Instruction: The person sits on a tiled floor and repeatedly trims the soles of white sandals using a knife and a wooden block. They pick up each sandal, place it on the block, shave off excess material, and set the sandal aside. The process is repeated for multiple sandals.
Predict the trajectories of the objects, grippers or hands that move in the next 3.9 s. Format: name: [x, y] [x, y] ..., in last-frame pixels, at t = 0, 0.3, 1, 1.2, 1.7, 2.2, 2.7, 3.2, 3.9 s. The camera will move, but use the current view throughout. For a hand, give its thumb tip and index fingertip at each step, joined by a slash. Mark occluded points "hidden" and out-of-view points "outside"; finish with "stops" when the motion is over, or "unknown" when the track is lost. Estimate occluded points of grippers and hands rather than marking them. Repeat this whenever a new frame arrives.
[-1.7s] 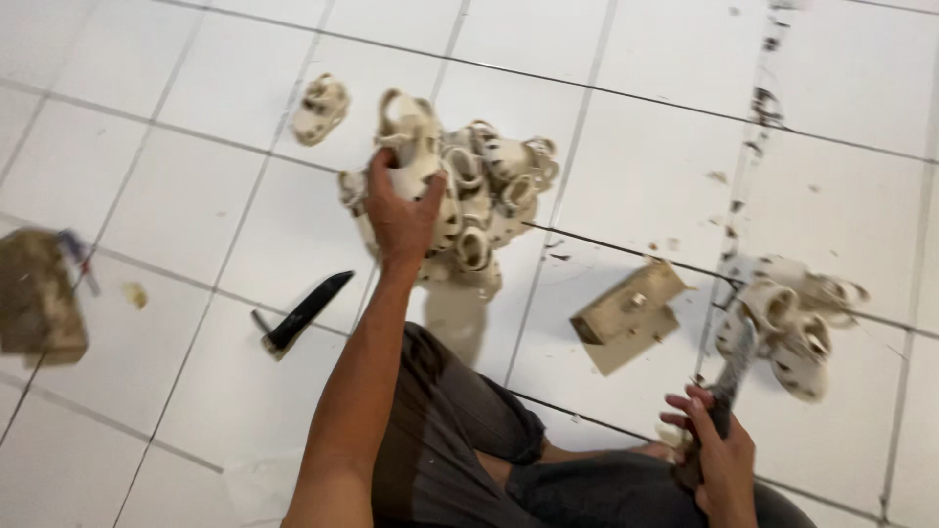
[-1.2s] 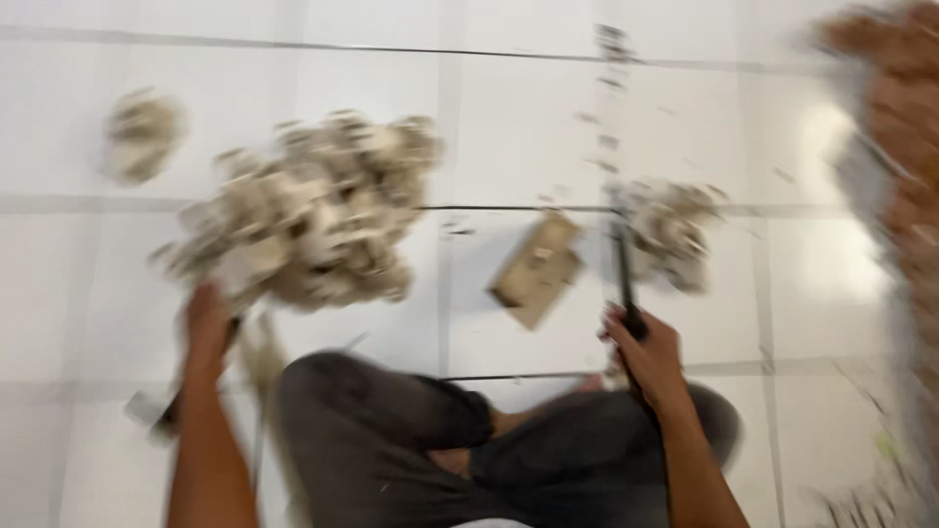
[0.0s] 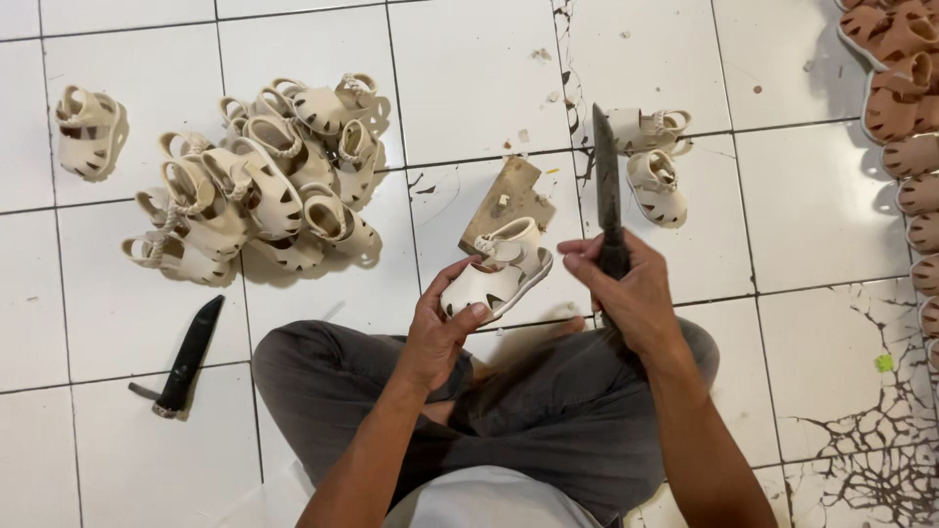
large knife with dark handle: [610, 220] [584, 228] [581, 229] [580, 231] [556, 292] [528, 236] [524, 229] [532, 260] [531, 230]
white toddler sandal: [496, 274] [494, 287] [520, 278] [522, 278] [517, 285] [500, 274] [497, 265] [490, 266] [495, 259]
left hand: [483, 307]/[478, 262] [483, 327]/[479, 274] [525, 297]/[511, 294] [526, 297]/[516, 296] [519, 295]/[506, 297] [491, 252]/[486, 255] [488, 249]/[468, 236] [486, 247]/[468, 231] [489, 249]/[467, 227]
right hand: [570, 252]/[588, 257] [550, 279]/[571, 278] [539, 283]/[565, 281] [540, 286]/[564, 284] [526, 314]/[547, 291] [509, 276]/[529, 271] [504, 271]/[525, 260] [538, 275]/[552, 277] [507, 264]/[518, 249]

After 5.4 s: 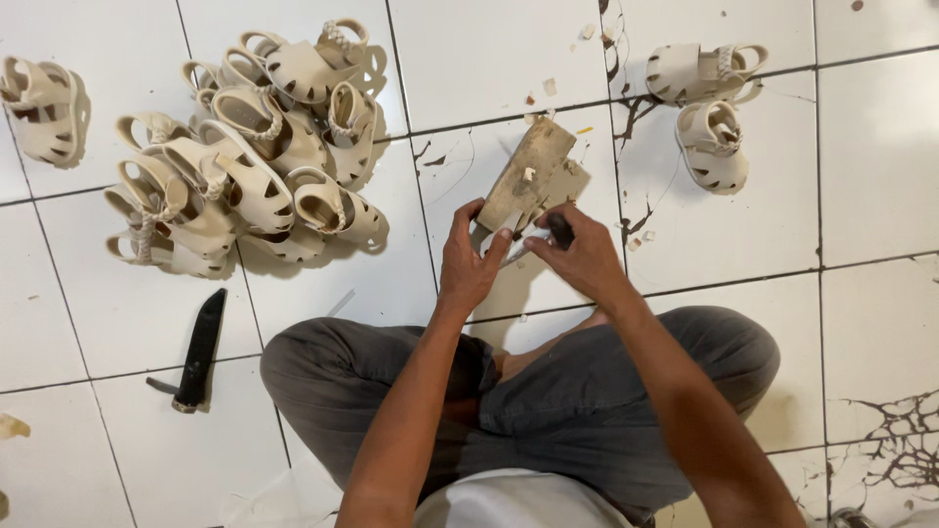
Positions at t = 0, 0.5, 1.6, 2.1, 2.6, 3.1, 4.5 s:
large knife with dark handle: [555, 223] [543, 207] [598, 240] [590, 241] [582, 232] [580, 234] [568, 210]
white toddler sandal: [511, 246] [509, 241] [529, 280] [535, 279] [537, 279] [536, 281] [530, 251]
left hand: [507, 231]/[483, 204] [509, 228]/[483, 199] [533, 313]/[518, 278] [536, 307]/[533, 297] [543, 319]/[530, 298] [538, 301]/[526, 296] [523, 233]/[494, 208]
right hand: [528, 241]/[544, 225] [520, 238]/[534, 226] [559, 281]/[575, 260] [558, 291]/[570, 279] [563, 285]/[578, 269] [553, 292]/[571, 282] [541, 253]/[561, 240]

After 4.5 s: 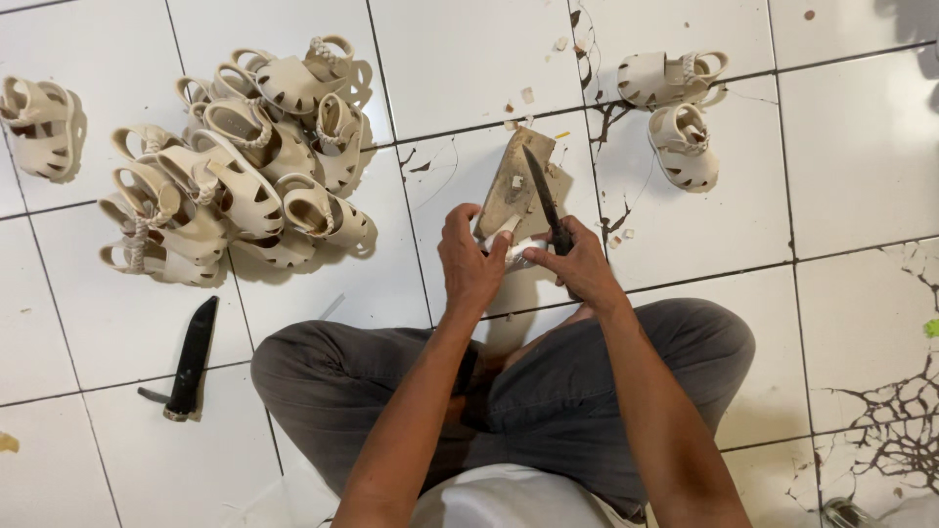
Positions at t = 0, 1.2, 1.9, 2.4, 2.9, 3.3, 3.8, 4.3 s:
large knife with dark handle: [549, 210] [562, 200] [541, 227] [705, 269] [656, 236] [611, 255] [582, 248] [604, 241]
wooden block: [515, 182] [515, 182] [515, 182] [524, 188] [473, 187] stops
white toddler sandal: [514, 251] [515, 244] [521, 259] [610, 281] [569, 232] [465, 268] [460, 306] [495, 296]
left hand: [507, 233]/[478, 209] [506, 229]/[482, 204] [481, 234]/[485, 226] [511, 197]/[547, 188] [468, 249]/[464, 196] [461, 299]/[428, 252] [466, 348]/[420, 285] [491, 322]/[484, 321]
right hand: [525, 251]/[544, 240] [536, 236]/[558, 229] [534, 272]/[541, 244] [641, 314]/[660, 294] [585, 269]/[611, 254] [548, 298]/[571, 291] [525, 310]/[555, 300] [537, 297]/[563, 293]

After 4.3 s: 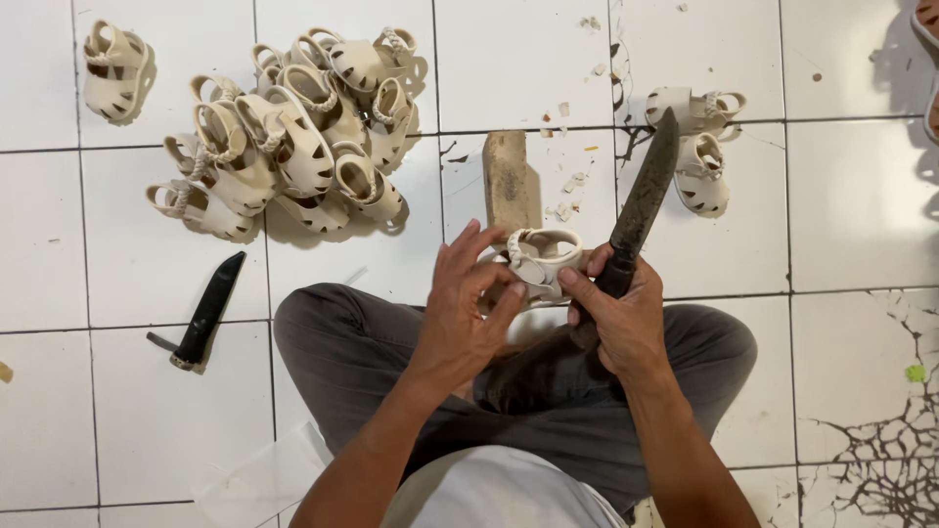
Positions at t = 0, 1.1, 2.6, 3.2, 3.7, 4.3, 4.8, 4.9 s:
large knife with dark handle: [634, 227] [592, 237] [553, 239] [543, 255] stops
white toddler sandal: [528, 267] [533, 272] [515, 250] stops
left hand: [523, 287]/[515, 289] [527, 289]/[518, 296] [509, 230]/[488, 221] [507, 233]/[490, 225] [508, 240]/[488, 209] stops
right hand: [566, 274]/[591, 272] [549, 282]/[578, 273] [562, 254]/[574, 253] [555, 267]/[561, 271] [555, 267]/[566, 256] [561, 272]/[573, 259] stops

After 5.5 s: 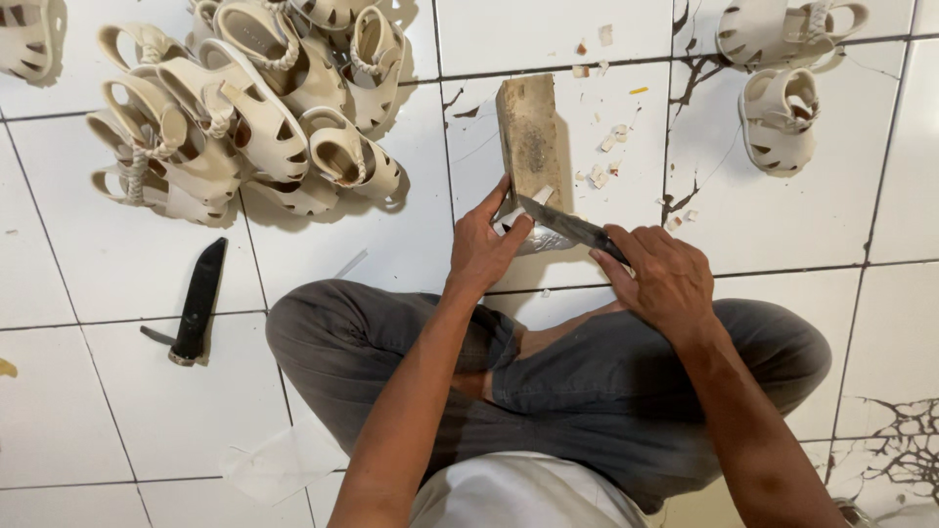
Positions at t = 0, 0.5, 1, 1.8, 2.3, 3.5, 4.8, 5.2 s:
right hand: [598, 257]/[612, 234] [599, 255]/[613, 229] [593, 250]/[609, 224] [589, 245]/[605, 218] [586, 242]/[602, 210] [597, 253]/[617, 220] [595, 232]/[597, 229] [599, 239]/[619, 217]

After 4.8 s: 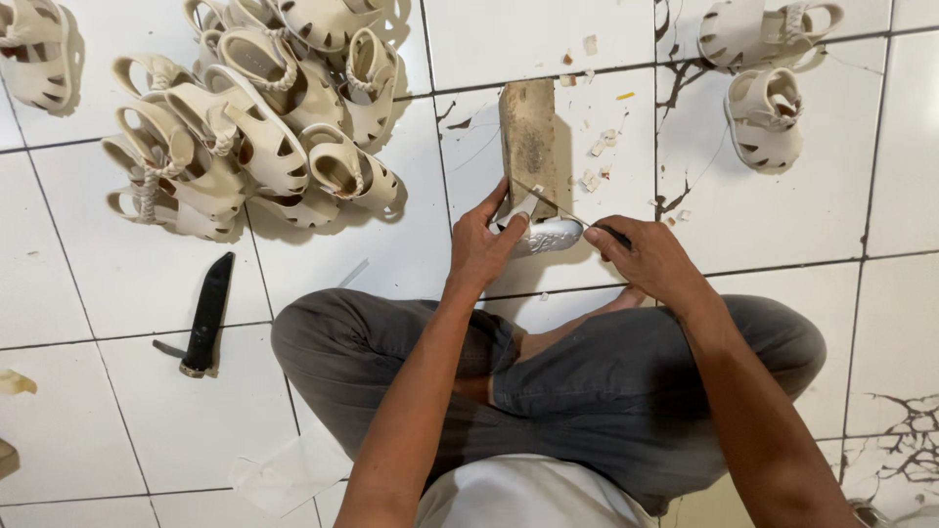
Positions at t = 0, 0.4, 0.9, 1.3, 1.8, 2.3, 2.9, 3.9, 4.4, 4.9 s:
large knife with dark handle: [575, 219] [582, 219] [566, 210] [591, 218] [613, 196] [626, 217] [625, 220] [689, 195] [772, 102] [710, 187]
white toddler sandal: [536, 230] [535, 229] [535, 230] [539, 231] [534, 241] [537, 289] [532, 271] [320, 47] [365, 39] [365, 39]
white toddler sandal: [764, 120] [764, 120] [764, 120] [764, 120] [764, 120] [764, 120] [764, 120] [764, 120] [764, 101] [612, 232]
left hand: [523, 218]/[505, 180] [524, 219]/[505, 179] [527, 213]/[501, 181] [530, 209]/[509, 187] [522, 218]/[513, 221] [531, 309]/[533, 251] [545, 308]/[522, 233] [393, 103]/[329, 4] [412, 168]/[375, 112] [576, 227]/[582, 201]
right hand: [589, 234]/[591, 231] [593, 240]/[611, 218] [579, 231]/[591, 223] [604, 238]/[617, 229] [623, 223]/[617, 235] [606, 251]/[603, 259] [574, 270]/[583, 233] [653, 229]/[654, 226] [755, 106]/[783, 92] [648, 242]/[671, 238]

